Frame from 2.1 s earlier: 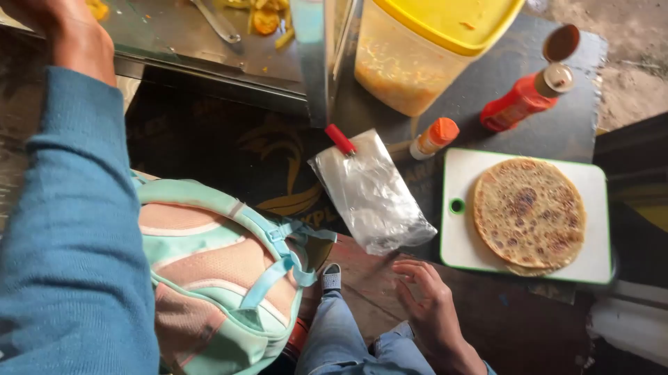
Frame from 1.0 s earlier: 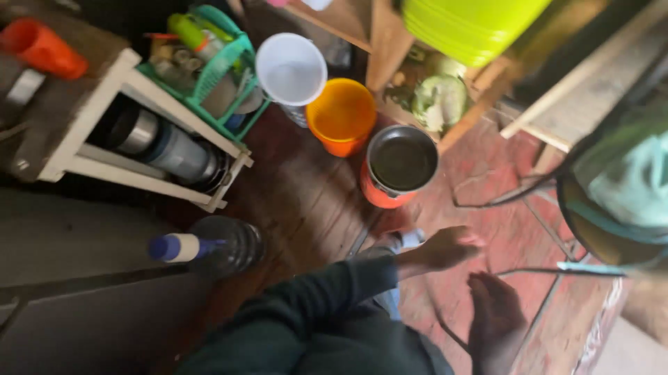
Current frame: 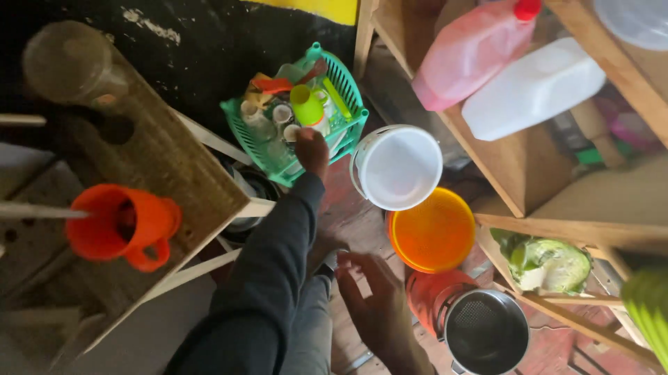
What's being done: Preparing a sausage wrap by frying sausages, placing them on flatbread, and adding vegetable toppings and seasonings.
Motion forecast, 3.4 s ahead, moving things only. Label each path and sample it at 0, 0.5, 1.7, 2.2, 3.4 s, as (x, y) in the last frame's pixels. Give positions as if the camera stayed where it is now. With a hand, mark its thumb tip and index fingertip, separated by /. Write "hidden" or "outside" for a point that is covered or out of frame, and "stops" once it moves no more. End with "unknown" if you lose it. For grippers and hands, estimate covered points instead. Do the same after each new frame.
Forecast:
left hand: (313, 133)/(313, 136) (244, 98)/(248, 102) outside outside outside
right hand: (345, 273)/(342, 261) (354, 222)/(354, 215) outside outside outside

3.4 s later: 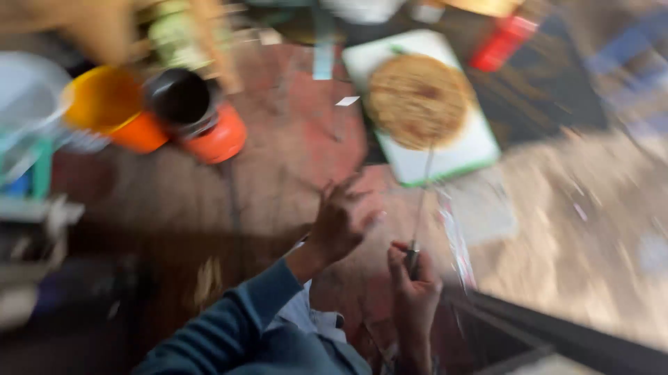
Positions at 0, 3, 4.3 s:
kitchen knife: (420, 216) (288, 128) (480, 301)
pink lidded plastic container: hidden outside (543, 103)
left hand: (378, 209)/(376, 199) outside (486, 130)/(483, 137)
right hand: (394, 250)/(394, 246) (253, 157)/(252, 161) (440, 292)/(434, 291)

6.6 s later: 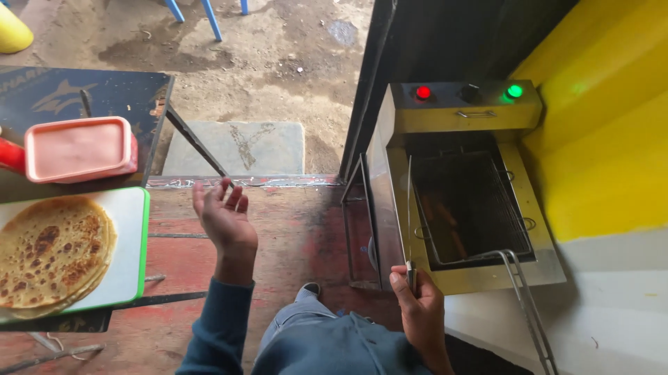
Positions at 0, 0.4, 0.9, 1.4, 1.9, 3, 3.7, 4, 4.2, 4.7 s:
kitchen knife: (409, 225) (400, 230) (413, 243) (390, 242) (227, 308) (343, 287) (500, 227) (509, 228) stops
left hand: (218, 191)/(197, 183) (305, 217)/(307, 211) (348, 233)/(356, 227) (350, 266)/(355, 261) (218, 362)/(228, 349) outside/(219, 373) (358, 309)/(361, 302) (383, 292)/(385, 287) (379, 284)/(383, 280) (360, 262)/(367, 259)
right hand: (394, 275)/(391, 277) (389, 274)/(385, 274) (401, 286)/(397, 286) (384, 292)/(381, 292) (253, 368)/(251, 365) (332, 344)/(325, 340) (492, 262)/(478, 265) (500, 260)/(489, 271) (502, 262)/(492, 273) (509, 260)/(500, 276)

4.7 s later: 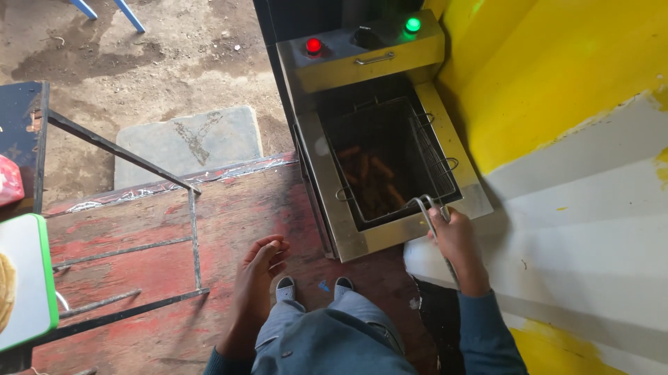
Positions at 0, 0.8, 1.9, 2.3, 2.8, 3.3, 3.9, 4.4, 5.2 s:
kitchen knife: (433, 177) (406, 209) (340, 210) (320, 227) (318, 231) (302, 234) (299, 235) stops
left hand: (273, 244)/(282, 239) (257, 239)/(266, 235) (268, 245)/(277, 240) (259, 249)/(268, 243) (260, 255)/(267, 250) stops
right hand: (432, 209)/(429, 225) (381, 253)/(371, 252) (336, 257)/(333, 256) (322, 267)/(321, 264) (316, 273)/(318, 268) (309, 275)/(311, 273) stops

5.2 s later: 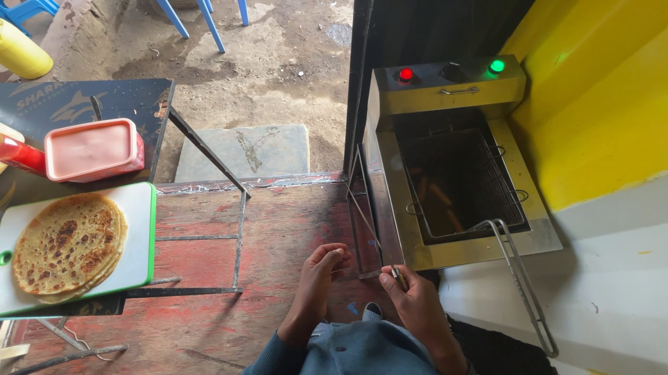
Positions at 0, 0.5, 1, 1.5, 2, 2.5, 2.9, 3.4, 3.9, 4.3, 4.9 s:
kitchen knife: (373, 235) (370, 234) (370, 232) (369, 235) (369, 238) (370, 238) (370, 239) (371, 240) (371, 241) (365, 243) (361, 243)

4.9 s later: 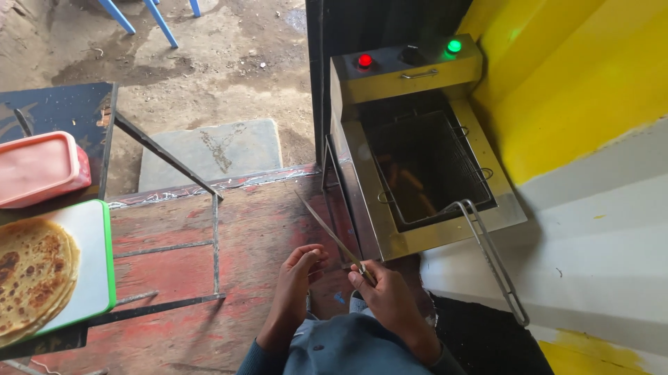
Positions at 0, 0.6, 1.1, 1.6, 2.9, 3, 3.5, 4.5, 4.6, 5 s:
kitchen knife: (336, 239) (503, 195) (499, 211) (482, 211) (491, 213) (479, 215) (297, 211) (91, 273) (69, 261) (59, 229)
wire fryer basket with long handle: (430, 169) (430, 169) (431, 159) (422, 163) (426, 155) (426, 155) (426, 155) hidden hidden hidden
round browned flatbread: (27, 279) (27, 279) (27, 279) (27, 279) (27, 279) (27, 279) (27, 279) (47, 252) (54, 253) (46, 251)
left hand: (317, 251)/(324, 248) (320, 262)/(326, 259) (329, 273)/(334, 270) (334, 264)/(336, 260) (362, 159)/(365, 158) (336, 185)/(338, 183) (234, 291)/(236, 284) outside outside outside/(1, 284)
right hand: (350, 274)/(349, 274) (492, 219)/(487, 238) (478, 230)/(474, 244) (464, 221)/(462, 236) (451, 240)/(438, 242) (443, 246)/(433, 247) (315, 249)/(312, 244) (114, 309)/(121, 308) (95, 298)/(103, 297) (85, 258)/(93, 258)

